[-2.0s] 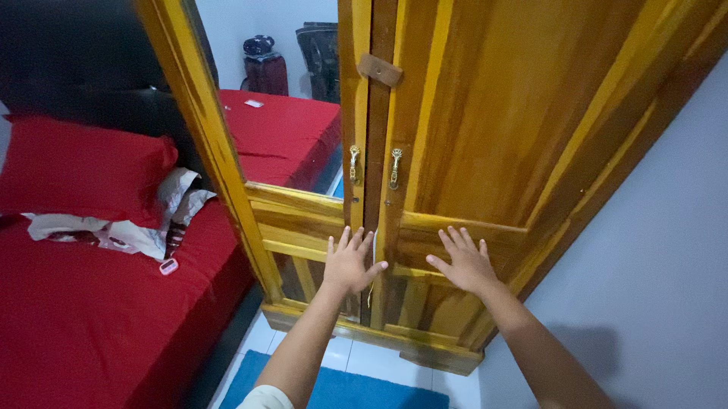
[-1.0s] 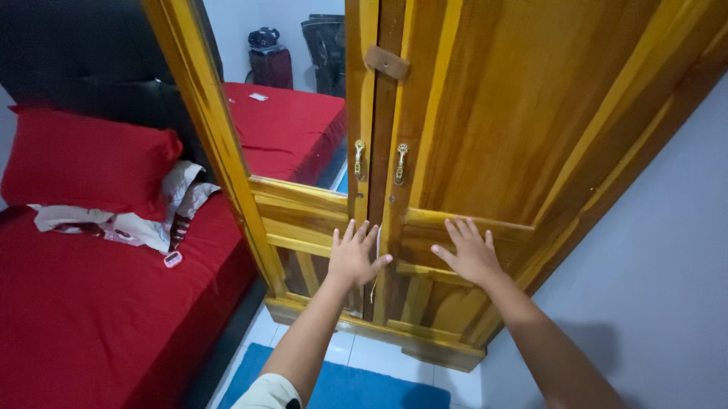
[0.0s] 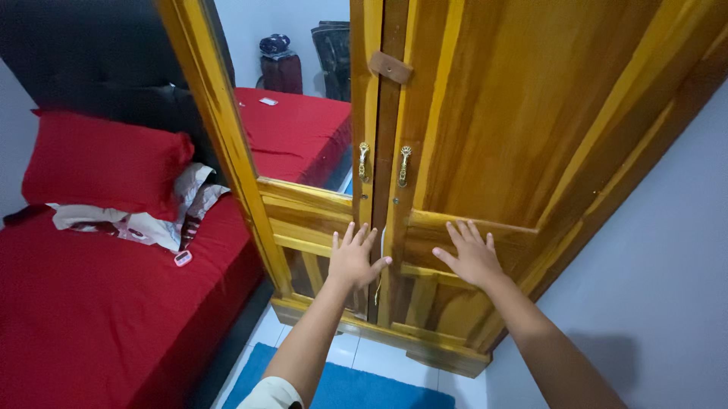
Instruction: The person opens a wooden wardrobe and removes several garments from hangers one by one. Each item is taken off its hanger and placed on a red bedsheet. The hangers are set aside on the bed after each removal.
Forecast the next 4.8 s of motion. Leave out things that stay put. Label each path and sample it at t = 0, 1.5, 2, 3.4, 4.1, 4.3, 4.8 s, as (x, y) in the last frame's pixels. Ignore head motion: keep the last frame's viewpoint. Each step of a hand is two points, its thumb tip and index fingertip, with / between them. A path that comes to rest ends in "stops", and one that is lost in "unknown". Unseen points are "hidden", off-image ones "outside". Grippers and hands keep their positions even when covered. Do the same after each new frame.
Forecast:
wooden wardrobe door: (495, 148) (495, 148) (495, 148) (498, 147) (490, 194) (510, 213) (661, 247)
small wooden turn latch: (390, 68) (390, 68) (399, 74) (376, 73) stops
left hand: (390, 260)/(373, 227) (385, 179)/(366, 153) (402, 78)/(383, 75) (403, 206)/(384, 181) (410, 265)/(415, 249) (426, 299)/(437, 285) (502, 365)/(515, 340)
right hand: (434, 251)/(450, 224) (420, 151)/(429, 122) (410, 87)/(422, 68) (407, 197)/(409, 201) (419, 264)/(428, 259) (418, 274)/(424, 268) (475, 257)/(488, 242)

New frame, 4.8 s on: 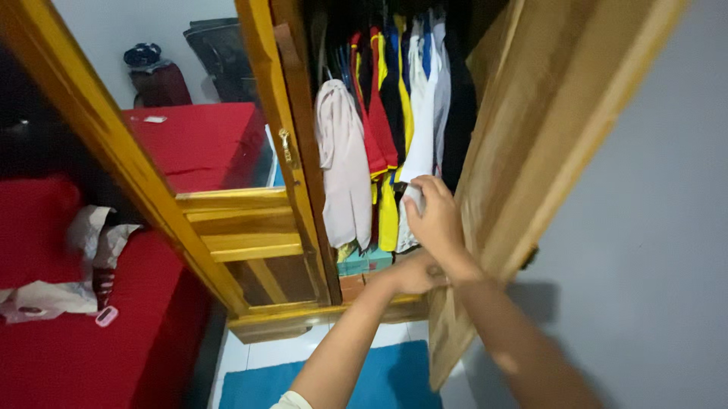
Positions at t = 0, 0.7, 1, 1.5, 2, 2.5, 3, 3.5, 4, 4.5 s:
wooden wardrobe door: (535, 159) (574, 135) stops
black garment with straps: (457, 114) (457, 114) (457, 114) (449, 134) (446, 120) (439, 118) (431, 126) (434, 127) (445, 146) (397, 212)
green plastic hanger: hidden hidden hidden hidden hidden hidden (443, 48) (438, 90) (435, 122) (326, 173)
left hand: (451, 285)/(455, 263) (434, 184)/(431, 158) (421, 141)/(418, 118) (427, 116)/(426, 89) (404, 111)/(412, 89) (406, 110)/(413, 88) (405, 111)/(409, 90) (423, 135)/(420, 112) (415, 190)/(412, 177) (327, 222)/(326, 208)
right hand: (407, 196)/(414, 180) (441, 121)/(444, 121) (442, 86)/(443, 86) (445, 85)/(455, 74) (451, 72)/(461, 64) (444, 71)/(454, 60) (443, 87)/(451, 80) (430, 148)/(428, 135) (417, 184)/(419, 174) (329, 236)/(333, 227)

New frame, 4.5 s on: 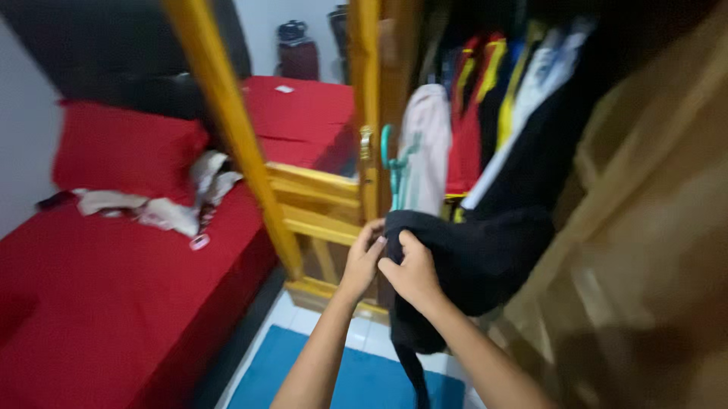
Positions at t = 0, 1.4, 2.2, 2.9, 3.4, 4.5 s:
black garment with straps: (461, 267) outside outside outside outside outside
green plastic hanger: (398, 187) outside outside outside outside outside
left hand: (384, 239)/(388, 223) outside outside outside outside outside
right hand: (379, 258)/(386, 250) outside outside outside outside outside

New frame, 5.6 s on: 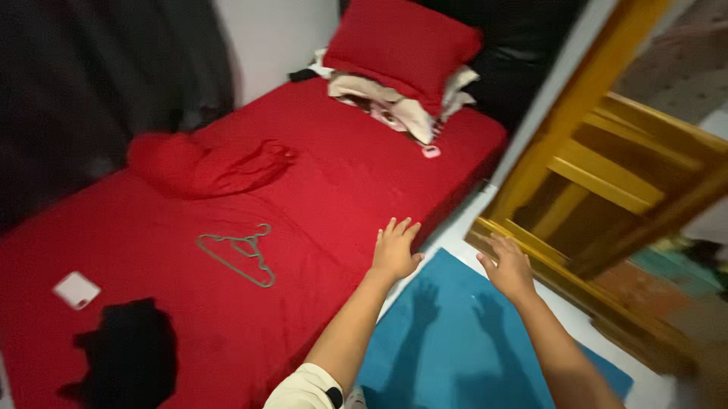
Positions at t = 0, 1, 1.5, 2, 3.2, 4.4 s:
left hand: (421, 257)/(417, 223) (715, 337)/outside outside outside outside outside
right hand: (480, 256)/(488, 237) outside outside outside outside outside

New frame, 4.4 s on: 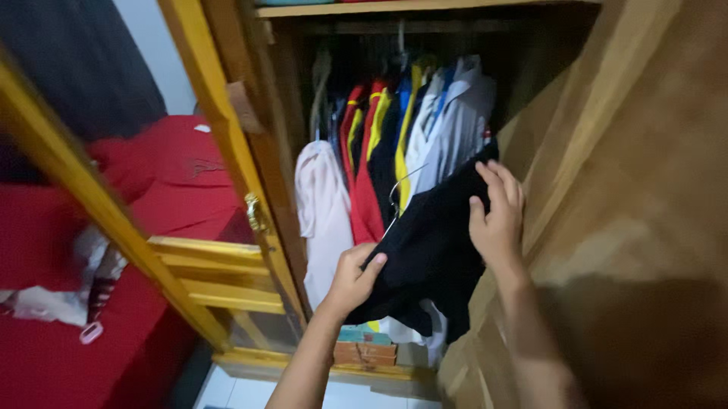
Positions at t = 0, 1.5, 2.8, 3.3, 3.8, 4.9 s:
black long-sleeved top: (430, 256) outside outside hidden outside hidden
thin white wire hanger: (395, 210) outside hidden hidden hidden hidden
left hand: (382, 256)/(384, 254) outside unknown
right hand: (474, 199)/(477, 170) outside unknown

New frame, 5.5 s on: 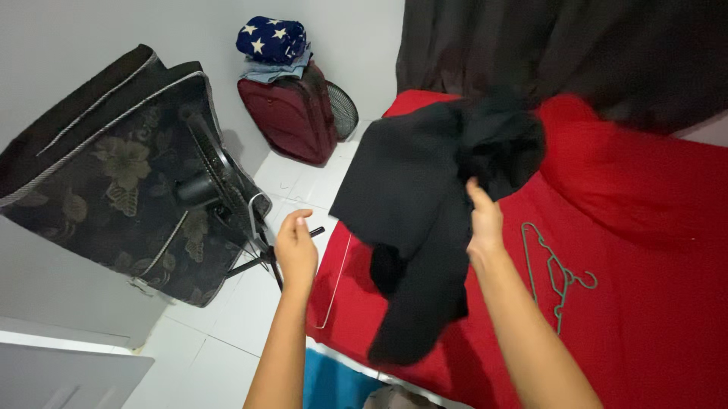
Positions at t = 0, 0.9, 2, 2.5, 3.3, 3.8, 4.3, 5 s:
black long-sleeved top: (432, 199) (424, 260) stops
thin white wire hanger: (318, 256) (453, 267) (547, 289) (547, 289) (547, 289) (547, 289) hidden hidden
left hand: (300, 219)/(309, 214) (476, 270)/(479, 261) (501, 321)/(493, 302) (576, 379)/(584, 353) outside outside unknown
right hand: (470, 183)/(460, 175) (446, 340)/(452, 313) (571, 324)/(572, 314) (615, 391)/(629, 372) outside unknown

